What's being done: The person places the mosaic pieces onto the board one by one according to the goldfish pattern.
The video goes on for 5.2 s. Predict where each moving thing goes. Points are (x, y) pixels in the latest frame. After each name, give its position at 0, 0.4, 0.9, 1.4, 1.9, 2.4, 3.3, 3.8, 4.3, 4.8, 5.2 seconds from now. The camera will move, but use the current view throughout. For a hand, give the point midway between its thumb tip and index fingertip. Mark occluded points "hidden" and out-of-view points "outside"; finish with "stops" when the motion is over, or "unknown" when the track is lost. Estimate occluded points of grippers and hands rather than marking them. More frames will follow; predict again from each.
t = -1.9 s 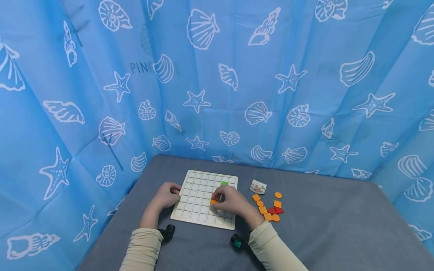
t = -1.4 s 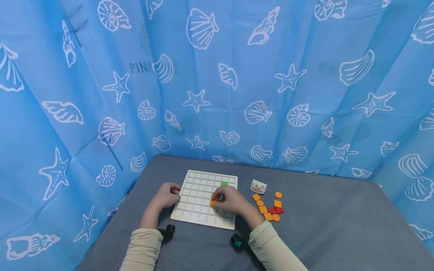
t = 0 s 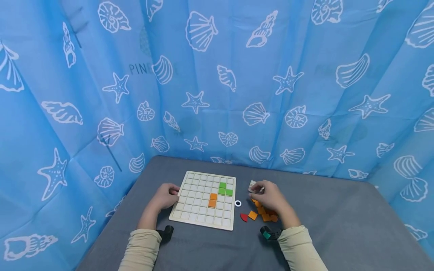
orange square tile: (254, 198) (254, 198) (254, 198) (254, 198) (251, 196) (233, 199) (210, 210) stops
right hand: (255, 193) (257, 197) (258, 199) (257, 199) (255, 198) (236, 201) (213, 212) (215, 212) (218, 208) (256, 204) (271, 210)

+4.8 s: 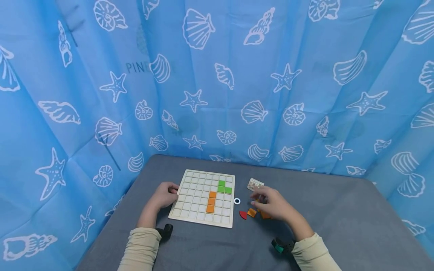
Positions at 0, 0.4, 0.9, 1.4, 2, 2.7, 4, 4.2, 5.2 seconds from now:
red quarter-circle tile: (269, 208) (269, 208) (269, 208) (268, 208) (267, 210) (267, 210) (231, 205) (224, 207) (218, 210)
right hand: (255, 201) (270, 207) (270, 209) (268, 210) (268, 213) (267, 212) (232, 208) (226, 209) (222, 210)

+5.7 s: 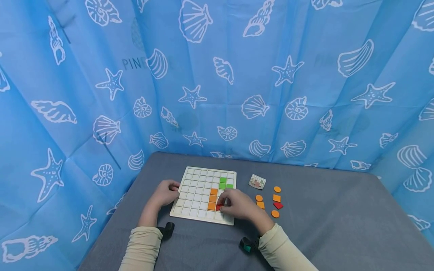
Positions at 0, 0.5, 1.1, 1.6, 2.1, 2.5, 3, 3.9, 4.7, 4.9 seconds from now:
orange square tile: (277, 198) (277, 198) (277, 198) (277, 198) (275, 197) (275, 197) (275, 196) (269, 189) (213, 186) (209, 187)
right hand: (224, 207) (241, 194) (269, 184) (278, 192) (279, 198) (278, 198) (278, 198) (271, 192) (215, 188) (210, 189)

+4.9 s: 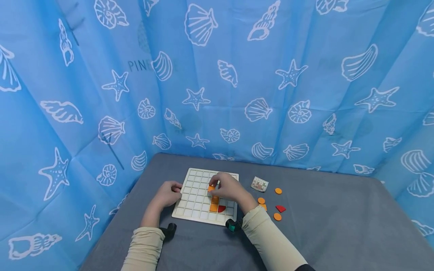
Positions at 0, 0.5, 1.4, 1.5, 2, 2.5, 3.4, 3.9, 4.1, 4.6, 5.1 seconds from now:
right hand: (213, 190) (211, 192) (210, 194) (210, 194) (226, 190) (251, 200) (259, 213) (259, 214) (259, 214) (259, 214) (255, 208)

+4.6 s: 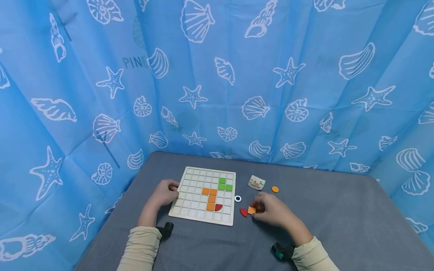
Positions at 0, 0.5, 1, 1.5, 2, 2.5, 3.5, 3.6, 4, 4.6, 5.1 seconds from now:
orange square tile: (252, 210) (248, 205) (224, 197) (206, 196) stops
right hand: (256, 212) (252, 207) (227, 199) (209, 198) (208, 199) (208, 199) (224, 200) (230, 199) (254, 207) (264, 213) (264, 219)

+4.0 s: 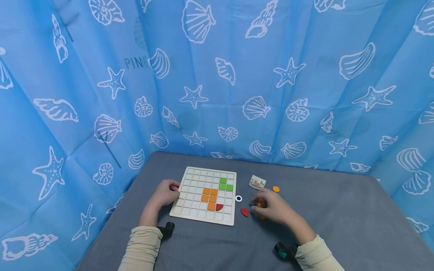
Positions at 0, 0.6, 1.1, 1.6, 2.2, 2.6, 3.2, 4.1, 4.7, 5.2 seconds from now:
orange square tile: (262, 216) (262, 216) (263, 217) (263, 217) (260, 215) (244, 211) (212, 203) (204, 205) stops
right hand: (255, 206) (264, 213) (265, 218) (266, 220) (263, 217) (247, 212) (215, 204) (208, 206) (208, 207) (219, 202)

